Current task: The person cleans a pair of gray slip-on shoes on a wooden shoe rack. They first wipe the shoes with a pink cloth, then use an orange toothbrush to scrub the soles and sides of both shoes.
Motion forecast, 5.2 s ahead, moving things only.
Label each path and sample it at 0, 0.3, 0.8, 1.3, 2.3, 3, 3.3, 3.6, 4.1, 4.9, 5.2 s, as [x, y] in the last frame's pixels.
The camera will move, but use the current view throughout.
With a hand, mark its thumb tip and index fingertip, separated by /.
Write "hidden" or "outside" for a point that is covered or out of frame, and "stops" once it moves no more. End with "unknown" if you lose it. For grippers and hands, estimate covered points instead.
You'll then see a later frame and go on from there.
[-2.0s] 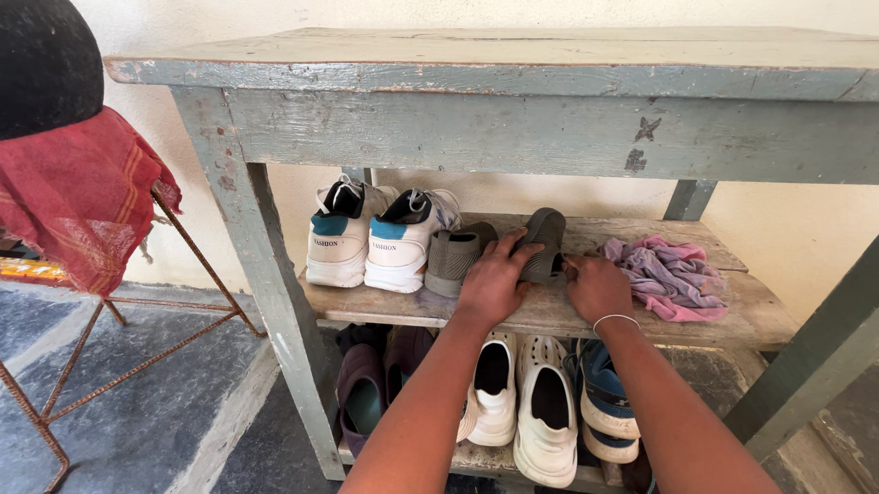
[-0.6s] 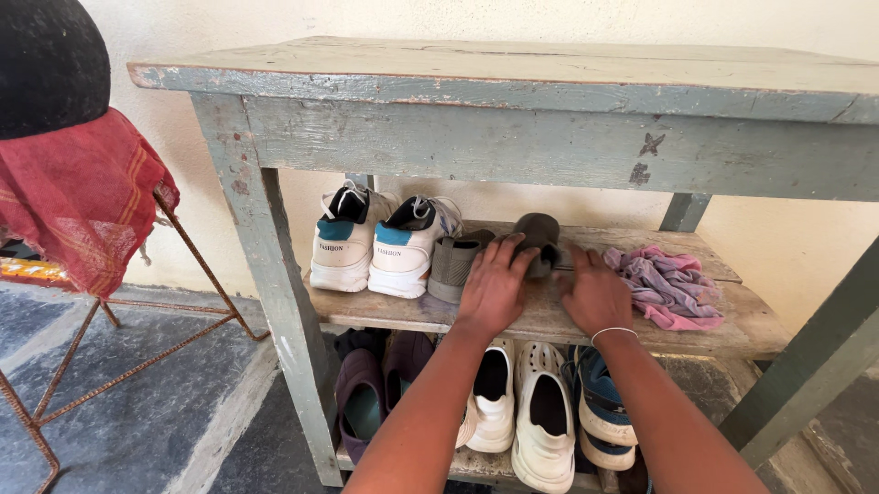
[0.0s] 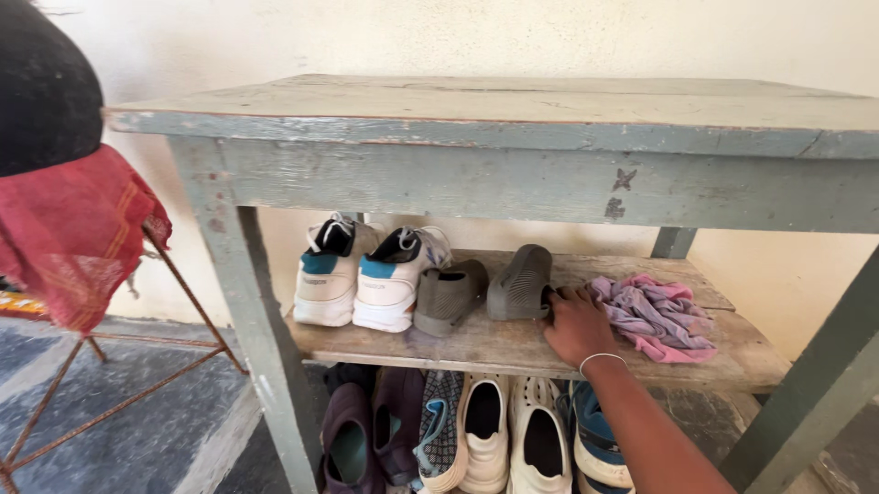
orange and white toothbrush: hidden hidden hidden [544, 330] [548, 288] [558, 286] [603, 264] [587, 265] [562, 284] [566, 281] [570, 280]
left hand: [466, 458]/[477, 453] [452, 484]/[461, 479] outside [483, 311]/[510, 304] [532, 292]/[474, 219] [539, 323]/[516, 266] [534, 313]/[516, 266] [535, 317]/[515, 263] [534, 321]/[497, 248] [532, 318]/[508, 265] [530, 318]/[507, 264]
right hand: [541, 319]/[548, 293] [539, 323]/[545, 297] [546, 321]/[547, 298] [584, 301]/[574, 277] [575, 311]/[564, 295] [584, 305]/[568, 299] [600, 281]/[607, 276] [590, 280]/[598, 272] [583, 303]/[569, 272] [588, 299]/[577, 278] [585, 301]/[585, 289]

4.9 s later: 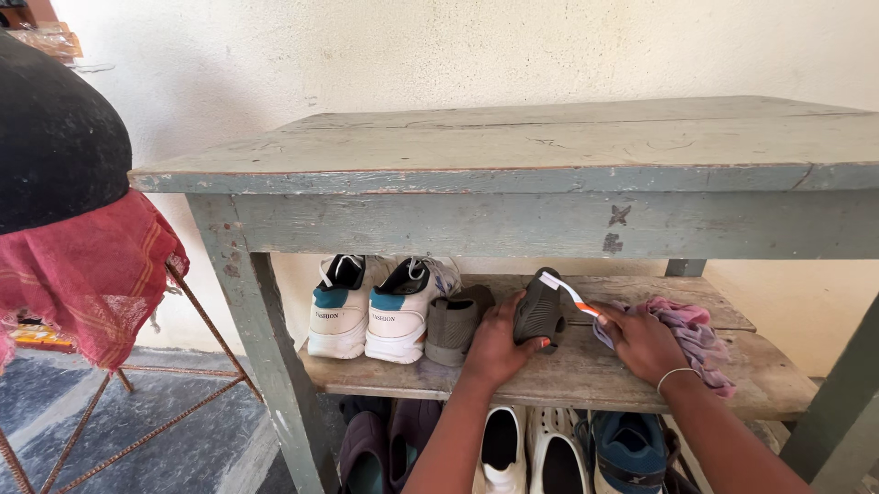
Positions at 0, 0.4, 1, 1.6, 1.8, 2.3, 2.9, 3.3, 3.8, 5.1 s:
left hand: [546, 345]/[519, 289] [544, 344]/[518, 288] [543, 346]/[523, 286] [539, 342]/[540, 287] [537, 341]/[544, 293] [537, 343]/[550, 321] [539, 342]/[550, 322] [539, 344]/[550, 322] [539, 342]/[550, 321] [532, 338]/[522, 296]
right hand: [604, 321]/[592, 299] [601, 324]/[601, 311] [601, 325]/[601, 320] [602, 319]/[615, 337] [603, 320]/[611, 332] [597, 326]/[602, 318] [599, 322]/[606, 312] [596, 327]/[599, 312] [594, 332]/[598, 322] [601, 318]/[601, 308]

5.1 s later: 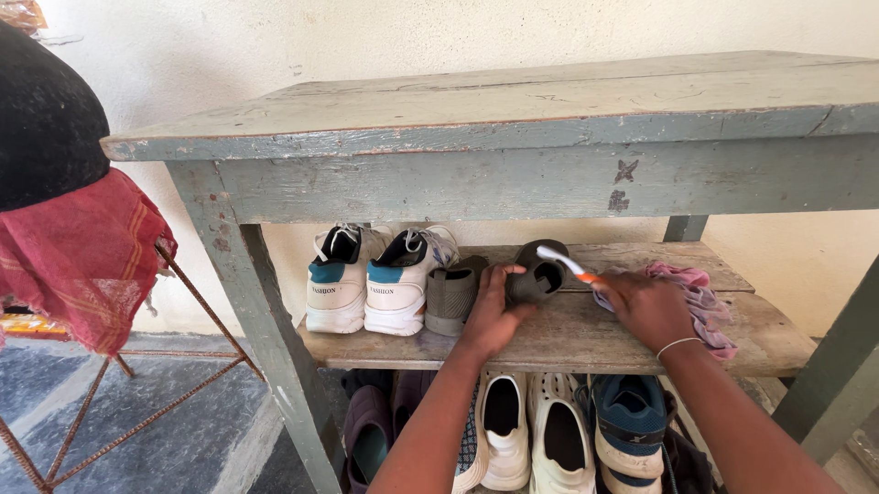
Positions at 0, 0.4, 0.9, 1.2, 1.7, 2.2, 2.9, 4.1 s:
orange and white toothbrush: [580, 272] [586, 270] [617, 257] [620, 260] [622, 261] [599, 261] [581, 275] [579, 275]
left hand: [532, 310]/[520, 268] [531, 298]/[512, 247] [529, 298]/[522, 255] [530, 297]/[522, 254] [531, 299]/[519, 258] [530, 295]/[500, 274] [508, 281]/[495, 254] [503, 273]/[495, 269]
right hand: [600, 286]/[600, 277] [605, 282]/[610, 278] [650, 252]/[624, 279] [656, 253]/[616, 281] [635, 258]/[626, 297] [619, 271]/[612, 286] [603, 290]/[590, 273] [599, 291]/[589, 270]

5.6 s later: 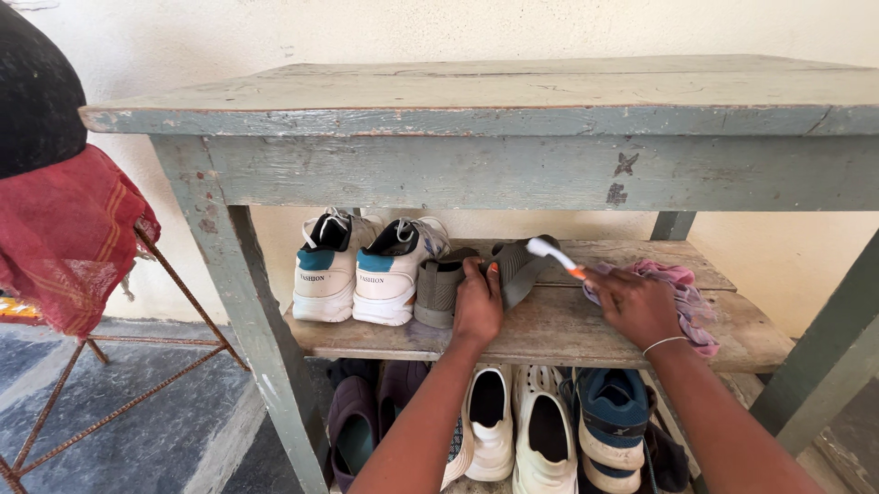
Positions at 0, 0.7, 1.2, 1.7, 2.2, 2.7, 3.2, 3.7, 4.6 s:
orange and white toothbrush: [574, 270] [572, 278] [587, 266] [621, 247] [607, 250] [580, 281] [579, 275] [570, 285] [576, 277]
left hand: [491, 266]/[482, 263] [495, 266]/[481, 264] [499, 270]/[483, 267] [501, 269]/[484, 264] [527, 287]/[493, 260] [539, 309]/[511, 261] stops
right hand: [600, 284]/[584, 271] [592, 292]/[583, 279] [602, 281]/[597, 267] [623, 263]/[641, 268] [609, 268]/[622, 262] [591, 289]/[595, 284] [597, 279]/[600, 279] [584, 291]/[590, 286] [586, 285]/[596, 279]

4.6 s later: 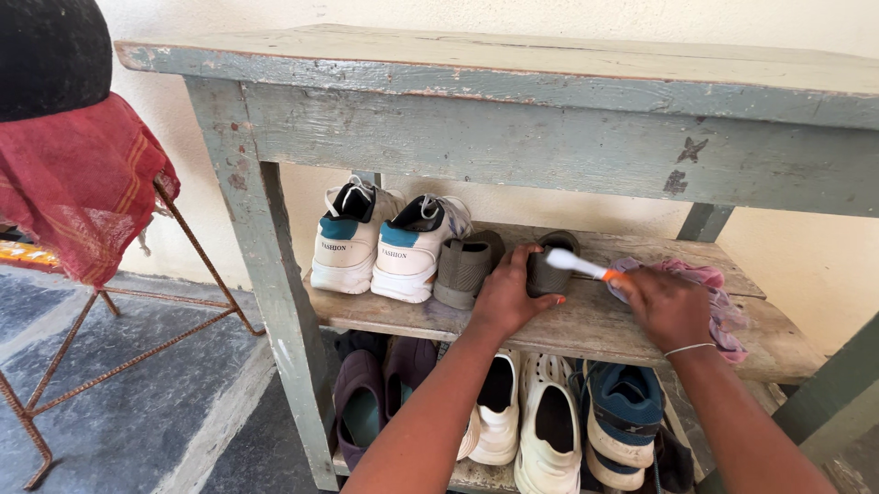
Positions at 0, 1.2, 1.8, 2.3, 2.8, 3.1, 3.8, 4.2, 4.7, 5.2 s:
gray slip-on shoe: [551, 265] [550, 262] [540, 251] [541, 248] [539, 249] [539, 249] [542, 251] [550, 231] [565, 242] [555, 247]
orange and white toothbrush: [602, 272] [602, 268] [608, 263] [596, 273] [609, 264] [607, 265] [614, 261] [627, 249] stops
left hand: [562, 303]/[535, 246] [560, 299]/[533, 246] [534, 268]/[523, 228] [541, 264]/[517, 231] [542, 264]/[514, 234] [541, 266]/[515, 235] [548, 269]/[520, 231] [530, 287]/[541, 262] [543, 300]/[562, 258] [557, 296]/[545, 236]
right hand: [612, 280]/[623, 275] [621, 275]/[631, 284] [625, 274]/[639, 284] [610, 284]/[626, 289] [625, 274]/[642, 289] [623, 276]/[640, 288] [627, 272]/[645, 289] [637, 265]/[653, 261] stops

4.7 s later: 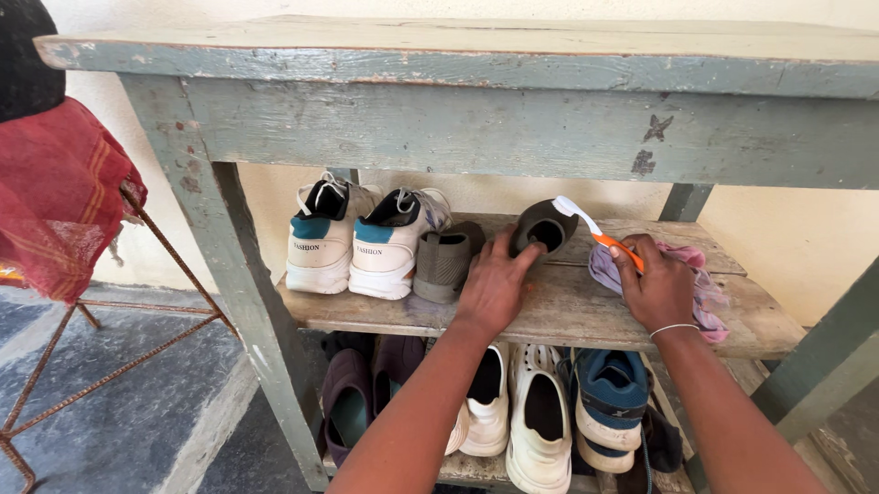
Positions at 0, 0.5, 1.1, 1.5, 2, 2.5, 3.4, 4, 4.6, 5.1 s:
gray slip-on shoe: [544, 231] [534, 236] [532, 240] [511, 228] [529, 240] [528, 241] [520, 236] [520, 234] [529, 234] [520, 231]
orange and white toothbrush: [600, 236] [603, 231] [594, 246] [586, 256] [575, 258] [576, 271] [569, 280] [570, 274] [589, 268] [586, 253]
left hand: [526, 290]/[541, 247] [539, 285]/[524, 225] [506, 272]/[538, 233] [496, 269]/[513, 218] [502, 294]/[535, 246] [506, 288]/[534, 247] [496, 273]/[523, 237] [499, 278]/[524, 236] [514, 279]/[530, 230] [508, 273]/[514, 223]
right hand: [613, 251]/[624, 247] [617, 247]/[628, 249] [608, 257]/[623, 258] [601, 264]/[619, 266] [588, 273]/[591, 255] [596, 283]/[596, 273] [591, 285]/[593, 291] [587, 279]/[588, 276] [599, 262]/[609, 292] [610, 258]/[615, 286]

